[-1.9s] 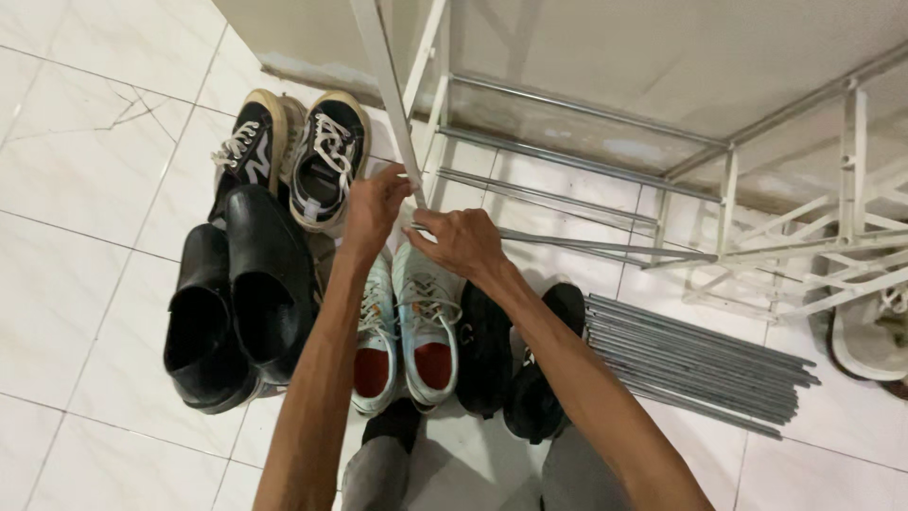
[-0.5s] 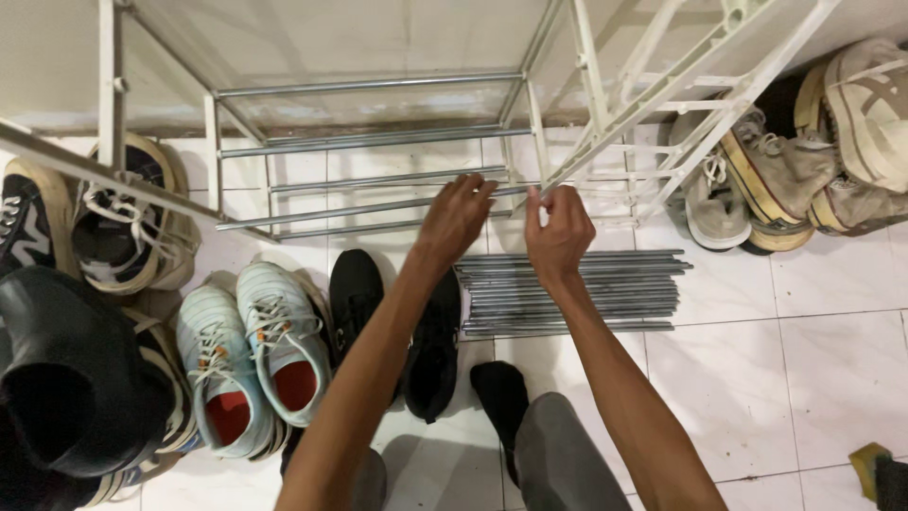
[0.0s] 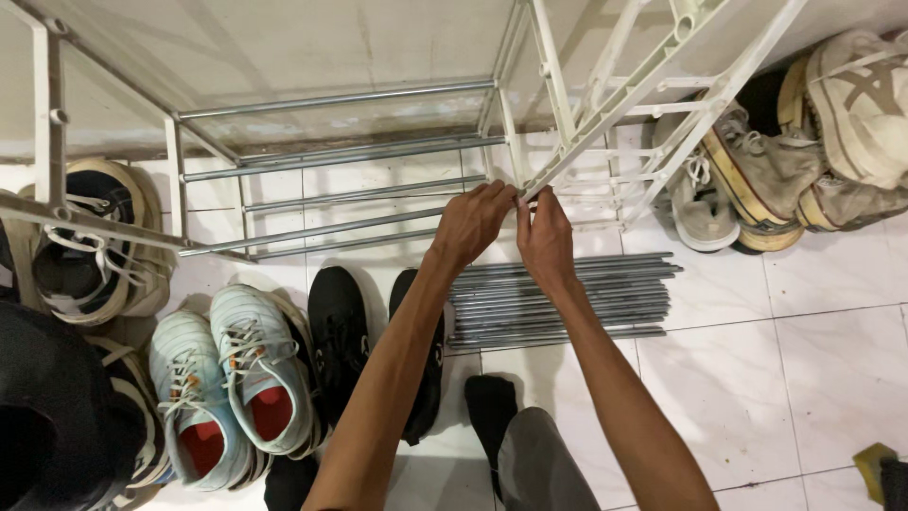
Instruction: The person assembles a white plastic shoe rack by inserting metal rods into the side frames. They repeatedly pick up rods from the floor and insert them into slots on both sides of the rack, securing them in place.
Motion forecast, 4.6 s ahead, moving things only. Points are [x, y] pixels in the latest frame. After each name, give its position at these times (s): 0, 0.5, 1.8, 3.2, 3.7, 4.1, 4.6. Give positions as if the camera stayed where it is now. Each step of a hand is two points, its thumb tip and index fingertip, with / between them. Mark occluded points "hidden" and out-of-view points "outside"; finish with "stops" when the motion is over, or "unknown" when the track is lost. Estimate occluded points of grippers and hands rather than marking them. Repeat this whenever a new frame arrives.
thin grey metal rod: [349, 224] [351, 223] [352, 231] [357, 231] [353, 231] [331, 242] [406, 269]
left hand: [507, 204]/[509, 197] [518, 199]/[514, 201] [516, 202]/[513, 195] [524, 201]/[516, 206] [511, 208]/[517, 198] [496, 208]/[501, 207] [548, 232]/[548, 224]
right hand: [521, 202]/[529, 193] [523, 202]/[530, 189] [527, 201]/[531, 187] [527, 198]/[531, 190] [527, 200]/[530, 187] [532, 200]/[535, 187] [562, 220]/[549, 226]

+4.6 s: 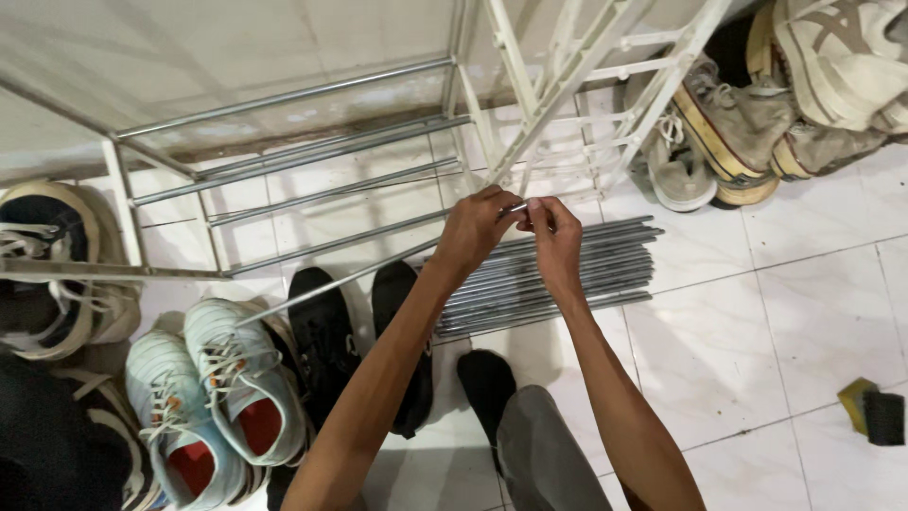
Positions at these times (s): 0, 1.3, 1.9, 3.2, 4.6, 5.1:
thin grey metal rod: [380, 265] [538, 242] hidden hidden hidden hidden
thin grey metal rod: [301, 160] [301, 160] [301, 160] [301, 160] [322, 153] [335, 160]
left hand: [521, 214]/[519, 205] [514, 250]/[526, 238] [499, 265]/[502, 247] [466, 257]/[474, 230] [189, 225]/[151, 192] [185, 228]/[153, 191]
right hand: [535, 200]/[523, 207] [558, 246]/[548, 231] [554, 246]/[542, 233] [504, 240]/[506, 228] [170, 197]/[177, 186] [173, 194]/[200, 191]

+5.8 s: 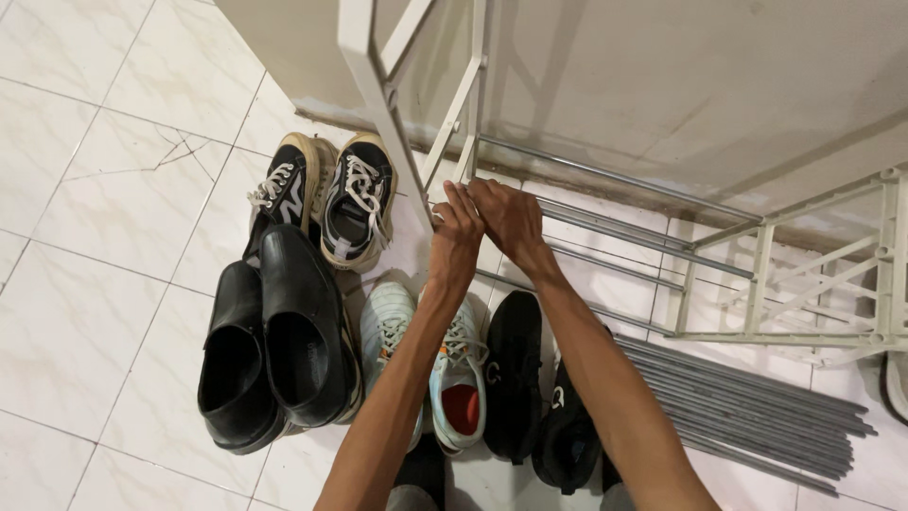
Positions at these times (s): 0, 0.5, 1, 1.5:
thin grey metal rod: [610, 231] [608, 221] [610, 222] [608, 211]
right hand: [467, 195]/[478, 196] [467, 191]/[478, 194] [461, 194]/[465, 187] [460, 186]/[463, 183]

